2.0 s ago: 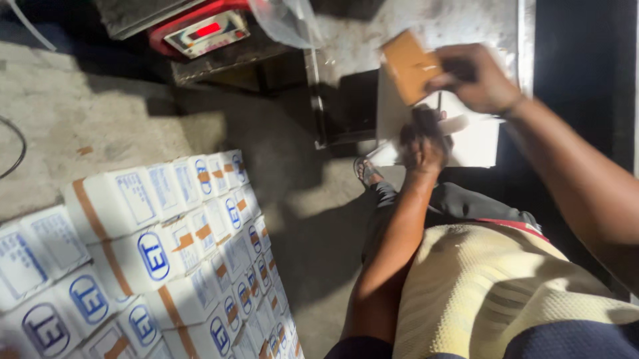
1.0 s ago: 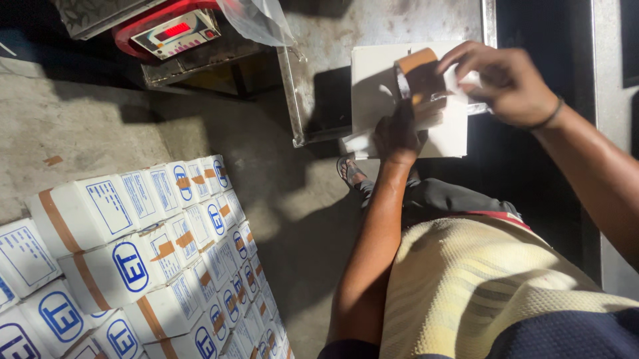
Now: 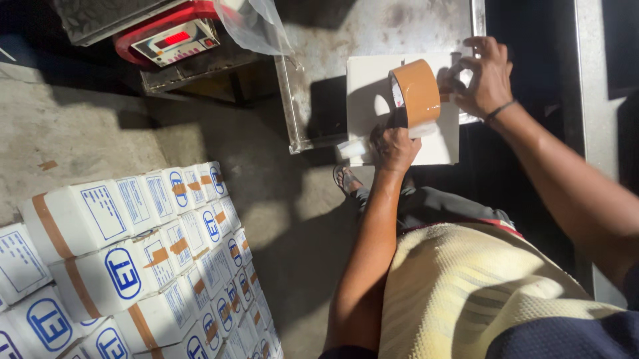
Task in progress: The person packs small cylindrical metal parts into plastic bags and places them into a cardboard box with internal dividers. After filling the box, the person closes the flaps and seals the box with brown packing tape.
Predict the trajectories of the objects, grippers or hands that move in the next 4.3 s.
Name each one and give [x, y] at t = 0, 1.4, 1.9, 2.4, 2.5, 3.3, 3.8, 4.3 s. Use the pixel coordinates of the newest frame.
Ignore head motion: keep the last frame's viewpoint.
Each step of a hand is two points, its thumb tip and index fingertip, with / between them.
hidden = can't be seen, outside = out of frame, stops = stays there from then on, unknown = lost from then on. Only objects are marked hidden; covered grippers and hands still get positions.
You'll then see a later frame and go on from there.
brown packing tape roll: [414, 92] [410, 96] [404, 98] [398, 133] [397, 140] [390, 186] [306, 140] [301, 89]
white cardboard box with tape scrap: [403, 110] [403, 110] [403, 110] [408, 114] [413, 112] [407, 112] [407, 112] [425, 132]
white-handled tape cutter: [384, 140] [380, 142] [378, 145] [361, 169] [358, 173] [337, 206] [340, 207] [342, 209]
left hand: [421, 131]/[411, 119] [427, 125]/[399, 120] [421, 128]/[402, 121] [402, 166]/[393, 164] [400, 162]/[391, 161] [348, 204]/[344, 205] [336, 190]/[335, 196] [364, 176]/[361, 183]
right hand: [455, 84]/[457, 63] [394, 47]/[396, 44] [335, 59]/[356, 47] [344, 65]/[354, 39] [350, 79]/[360, 49] [368, 176]/[373, 176] [309, 176]/[305, 155] [459, 66]/[447, 65]

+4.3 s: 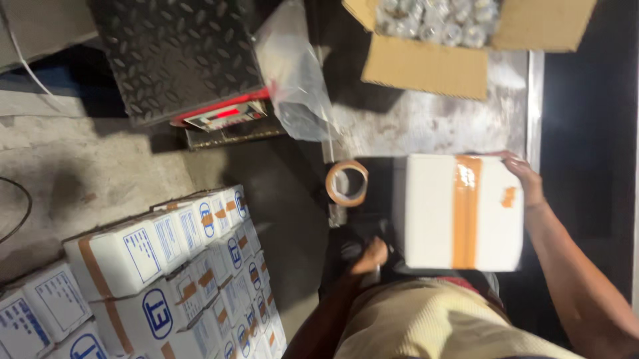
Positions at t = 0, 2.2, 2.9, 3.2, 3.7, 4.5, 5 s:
white cardboard box with tape scrap: [462, 211] [290, 160] [262, 357] [176, 327] [176, 323] hidden hidden
white-handled tape cutter: [371, 274] [285, 221] outside outside outside [303, 264] [305, 215]
left hand: [395, 243]/[391, 248] [274, 196]/[282, 193] outside outside outside [311, 262]/[310, 261] [319, 211]/[321, 211]
right hand: [505, 159]/[492, 152] [291, 107]/[283, 107] [254, 324]/[249, 323] [174, 324]/[186, 304] [269, 295]/[272, 289] [394, 294]/[392, 294] [452, 138]/[479, 89]

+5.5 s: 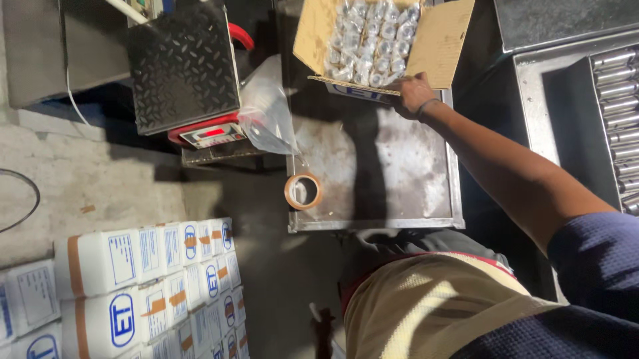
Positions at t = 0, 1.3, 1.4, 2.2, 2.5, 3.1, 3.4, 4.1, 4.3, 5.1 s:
brown packing tape roll: [303, 190] [303, 190] [303, 190] [303, 190] [303, 190] [303, 190] [303, 190] [303, 190] [303, 190] [401, 170]
white cardboard box of bagged metal parts: [373, 48] [399, 198] [398, 197] [392, 189] [391, 189] [389, 195] [385, 200] [395, 201] stops
white-handled tape cutter: [318, 317] [341, 266] [340, 267] [338, 304] [358, 261] [328, 225] [329, 187] [360, 200] [370, 225] [377, 221]
left hand: [323, 300]/[328, 302] [349, 275]/[355, 253] [351, 275]/[355, 254] [355, 305]/[352, 279] [370, 252]/[372, 228] [325, 230]/[336, 211] [339, 191]/[336, 175] [376, 197]/[373, 177] [390, 209]/[390, 191] [403, 213]/[392, 194]
right hand: [384, 99]/[376, 89] [425, 186]/[426, 167] [418, 186]/[420, 166] [348, 242]/[349, 208] unknown

